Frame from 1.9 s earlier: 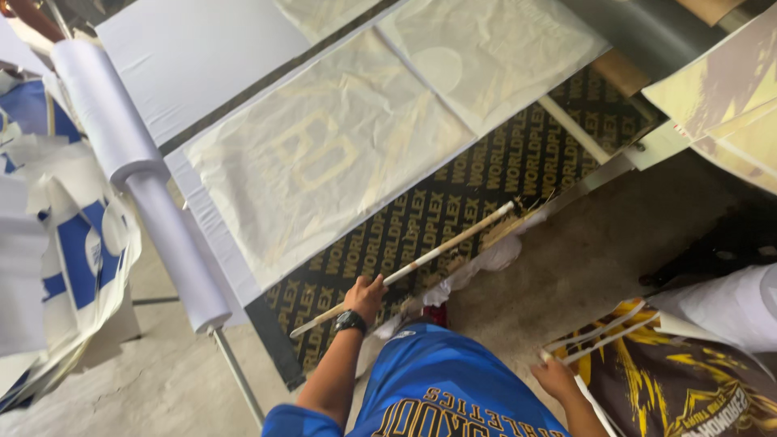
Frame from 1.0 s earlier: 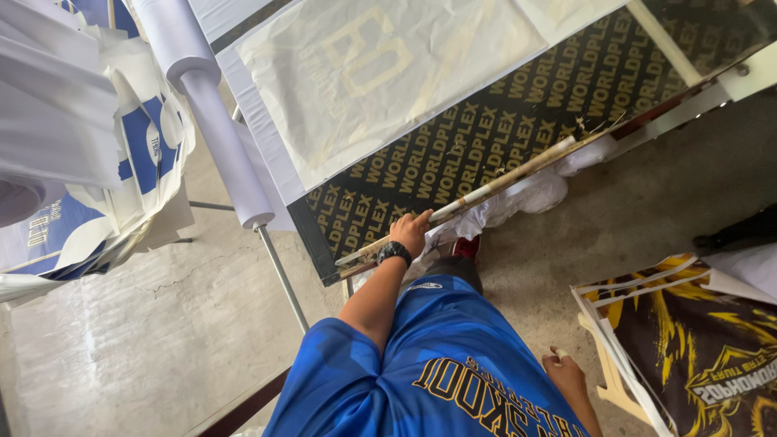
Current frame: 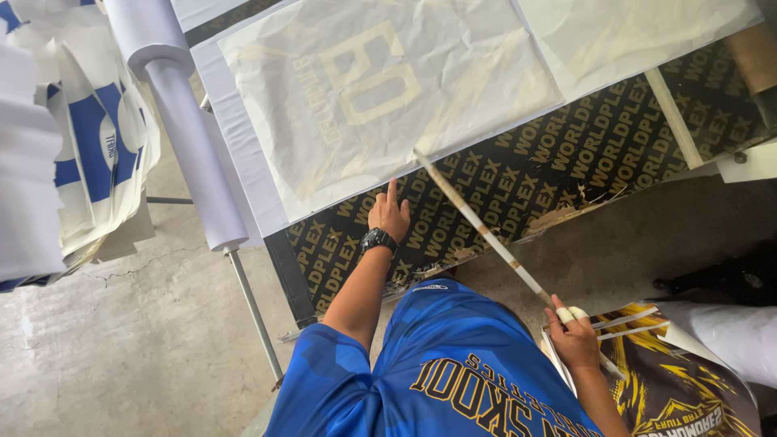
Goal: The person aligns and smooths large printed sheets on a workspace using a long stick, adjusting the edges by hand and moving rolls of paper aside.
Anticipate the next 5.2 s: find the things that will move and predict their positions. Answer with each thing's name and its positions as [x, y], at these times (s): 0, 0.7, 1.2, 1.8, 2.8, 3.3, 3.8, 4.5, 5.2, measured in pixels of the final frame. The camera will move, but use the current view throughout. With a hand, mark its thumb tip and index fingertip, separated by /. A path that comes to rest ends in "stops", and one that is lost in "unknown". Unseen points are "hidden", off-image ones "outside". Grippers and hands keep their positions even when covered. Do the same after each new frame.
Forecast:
long taped stick: [510, 259] [502, 128] [462, 52] [491, 32] [469, 197] [482, 224] [475, 229] [468, 226] [438, 214]
left hand: [405, 203]/[391, 178] [416, 199]/[410, 182] [417, 201]/[410, 186] [415, 202]/[408, 187] [421, 215]/[423, 195] [431, 243]/[438, 236] [428, 245]/[431, 235] [423, 245]/[426, 233] [404, 226]/[418, 210]
right hand: [547, 312]/[554, 296] [529, 214]/[535, 194] [500, 127]/[502, 108] [512, 124]/[519, 114] [515, 192]/[516, 177] [735, 369]/[646, 380] [702, 414]/[628, 407] outside [510, 241]/[513, 222]

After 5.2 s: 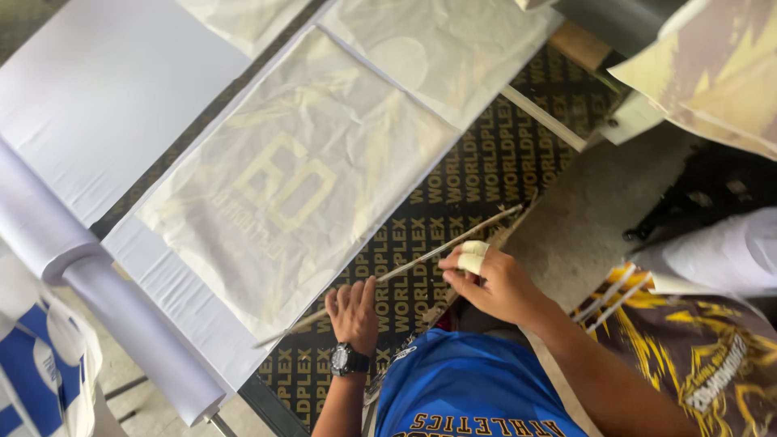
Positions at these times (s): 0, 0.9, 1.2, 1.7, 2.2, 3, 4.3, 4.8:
long taped stick: [391, 274] [339, 353] [327, 331] [353, 339] [351, 321] [425, 191] [329, 298] [336, 297]
left hand: [367, 298]/[372, 278] [306, 406]/[333, 340] [323, 356]/[334, 323] [278, 412]/[308, 364] [333, 351]/[351, 304] [367, 272]/[350, 245] [341, 290]/[358, 286] [358, 286]/[363, 274]
right hand: [447, 281]/[443, 263] [395, 326]/[385, 308] [400, 309]/[393, 290] [404, 300]/[400, 285] [403, 304]/[400, 290] [500, 269]/[499, 256] [445, 285]/[444, 269] [457, 294]/[452, 274]

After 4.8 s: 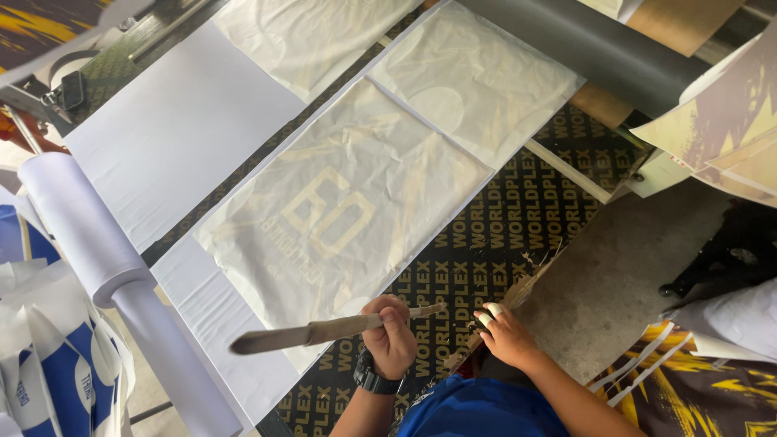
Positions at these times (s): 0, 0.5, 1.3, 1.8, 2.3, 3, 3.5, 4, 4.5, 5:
long taped stick: [368, 322] [361, 322] [362, 323] [365, 324] [368, 319] [369, 310] [371, 310] stops

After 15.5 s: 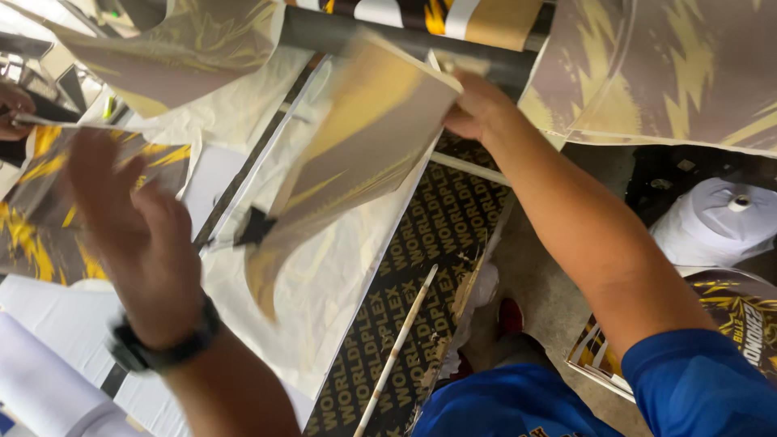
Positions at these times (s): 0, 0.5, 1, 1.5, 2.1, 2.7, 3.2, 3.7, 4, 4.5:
long taped stick: [395, 354] [395, 354] [395, 354] [395, 354] [395, 354] [395, 354] [395, 354] [420, 345] [453, 322] [457, 110]
black binder clip on a string: [254, 226] [494, 118] [567, 100] [574, 99] [610, 110] [557, 84] [416, 158] [346, 156] [322, 135] [335, 118]
faded Sophomores Fruit Bats transfer sheet: [354, 146] outside outside outside outside [768, 53] [767, 1] [591, 32] stops
left hand: [188, 205]/[139, 162] [521, 28]/[500, 88] [600, 21]/[577, 75] [593, 57]/[588, 58] [631, 63]/[633, 69] [596, 77]/[577, 67] [428, 137]/[421, 133] [359, 166]/[326, 147] [327, 146]/[298, 133] [338, 119]/[315, 121]
right hand: [430, 69]/[422, 70] outside [724, 111]/[715, 107] outside [713, 165]/[752, 166] [739, 134]/outside [669, 50]/[697, 21] [442, 327]/[425, 322] [499, 287]/[485, 285] [497, 190]/[489, 181]

